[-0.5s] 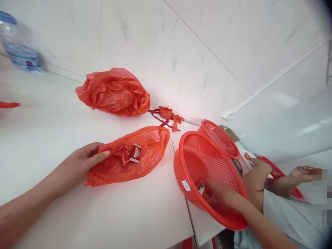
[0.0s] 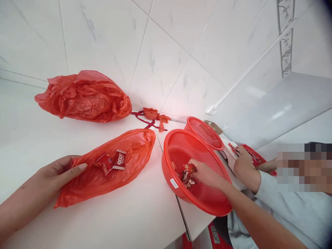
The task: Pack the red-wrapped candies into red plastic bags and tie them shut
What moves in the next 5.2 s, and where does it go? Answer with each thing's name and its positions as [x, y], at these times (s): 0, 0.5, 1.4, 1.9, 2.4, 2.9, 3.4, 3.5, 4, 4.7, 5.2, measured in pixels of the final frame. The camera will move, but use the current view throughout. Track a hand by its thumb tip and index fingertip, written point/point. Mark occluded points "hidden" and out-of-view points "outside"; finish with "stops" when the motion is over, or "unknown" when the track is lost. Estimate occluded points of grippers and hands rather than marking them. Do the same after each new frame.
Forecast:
open red plastic bag: hidden [114, 164] hidden hidden [115, 164] [114, 163] [128, 159] [129, 156] [130, 152] stops
red, white and yellow candy: hidden [188, 133] [124, 148] stops
maroon candy with nut picture: hidden [178, 144] [131, 170] stops
dark red Coco candy: hidden hidden hidden hidden hidden [130, 156] [140, 156] [140, 156] [134, 157] [149, 145] [149, 145]
right hand: [193, 175]/[191, 172] [187, 137]/[185, 133] unknown

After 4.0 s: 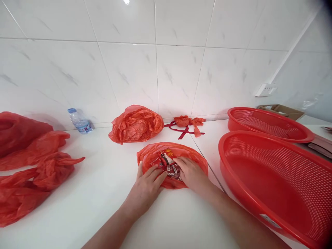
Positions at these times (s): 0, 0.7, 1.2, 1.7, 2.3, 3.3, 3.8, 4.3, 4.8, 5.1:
dark red Coco candy: [175, 168] [184, 155] stops
orange-red candy with gold lettering: hidden [188, 167] [189, 163] [179, 169] [168, 178] [167, 178] [167, 181] [167, 181] [163, 180] [163, 179]
left hand: [160, 185]/[169, 176] [155, 179]/[161, 184] [154, 179]/[161, 183] [154, 181]/[159, 183] [164, 180]/[168, 176] [167, 181]/[165, 182] [166, 180]/[168, 180] [166, 179]/[167, 178] [161, 180]/[164, 183] [160, 181]/[165, 179]
right hand: [182, 169]/[172, 160] [190, 156]/[186, 153] [193, 167]/[187, 156] [183, 172]/[177, 162] [174, 181]/[171, 173] [175, 181]/[175, 182] [173, 182]/[174, 185] [173, 183]/[173, 187] [176, 182]/[177, 175] [176, 186]/[176, 175]

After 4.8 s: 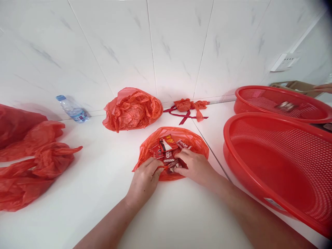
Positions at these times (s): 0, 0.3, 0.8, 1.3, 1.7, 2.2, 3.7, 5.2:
dark red Coco candy: [169, 156] [169, 156] [169, 156] [169, 156] [169, 156] [169, 156] [169, 156] [174, 149]
maroon candy with nut picture: [175, 167] [176, 167] [177, 162] [185, 156] [182, 161] [182, 158] [181, 161] [181, 161]
right hand: [177, 168]/[177, 162] [177, 172]/[177, 161] [181, 164]/[180, 162] [187, 157]/[183, 157] [180, 170]/[179, 160] [184, 163]/[185, 161] [181, 154]/[179, 142] [183, 151]/[179, 144]

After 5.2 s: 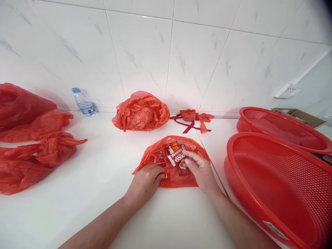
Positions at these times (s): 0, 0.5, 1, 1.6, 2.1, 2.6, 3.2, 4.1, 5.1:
dark red Coco candy: [177, 156] [185, 159] [191, 156] [182, 164] [177, 161] stops
orange-red candy with gold lettering: [165, 176] [165, 175] [165, 173] [165, 173] [164, 169] [168, 175] [169, 176] [170, 176] [176, 163]
left hand: [160, 173]/[166, 174] [160, 173]/[166, 176] [158, 171]/[163, 177] [158, 170]/[160, 177] [158, 169]/[163, 163] [163, 178]/[170, 166] [164, 182]/[173, 170] [165, 181]/[171, 165] [155, 170]/[162, 161]
right hand: [186, 159]/[182, 152] [187, 158]/[190, 152] [192, 157]/[193, 150] [189, 164]/[181, 161] [176, 170]/[175, 170] [174, 176]/[178, 181] [171, 180]/[173, 185] [175, 173]/[178, 181] [182, 164]/[179, 163]

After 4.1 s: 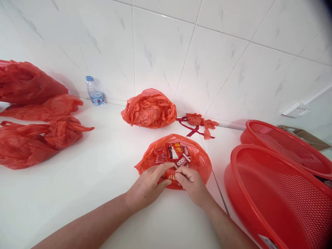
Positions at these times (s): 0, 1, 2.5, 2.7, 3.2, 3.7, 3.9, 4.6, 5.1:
red candy packet with black and white lettering: [160, 156] hidden [168, 170] [169, 173] [174, 172] [169, 176] [169, 175] [168, 182] [182, 162]
orange-red candy with gold lettering: [172, 176] [179, 164] hidden hidden hidden hidden hidden hidden [168, 171]
left hand: [166, 180]/[174, 165] [157, 168]/[164, 159] [167, 170]/[167, 174] [167, 170]/[164, 178] [175, 194]/[174, 167] [167, 171]/[162, 178] [172, 182]/[170, 170] [173, 190]/[173, 176] [149, 157]/[155, 150]
right hand: [177, 173]/[179, 182] [185, 166]/[182, 165] [177, 172]/[187, 181] [175, 174]/[183, 183] [180, 169]/[185, 180] [174, 175]/[173, 180] [176, 175]/[175, 181] [174, 178]/[183, 189] [190, 161]/[193, 174]

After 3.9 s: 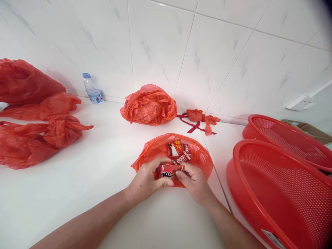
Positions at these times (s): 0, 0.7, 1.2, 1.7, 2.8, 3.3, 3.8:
open red plastic bag: [175, 160] [175, 160] [174, 162] [173, 163] [168, 166] [170, 165] [171, 163]
red candy packet with black and white lettering: [170, 172] [169, 179] [183, 158] [174, 164] [160, 153] stops
left hand: [173, 179]/[171, 167] [175, 187]/[174, 173] [150, 154]/[155, 147] [149, 153]/[157, 142] [145, 153]/[152, 139] [143, 152]/[150, 138] [145, 152]/[150, 137]
right hand: [177, 172]/[176, 178] [175, 175]/[185, 186] [191, 158]/[195, 171] [180, 163]/[187, 175] [168, 173]/[169, 164] [164, 171]/[162, 165] [163, 173]/[165, 169]

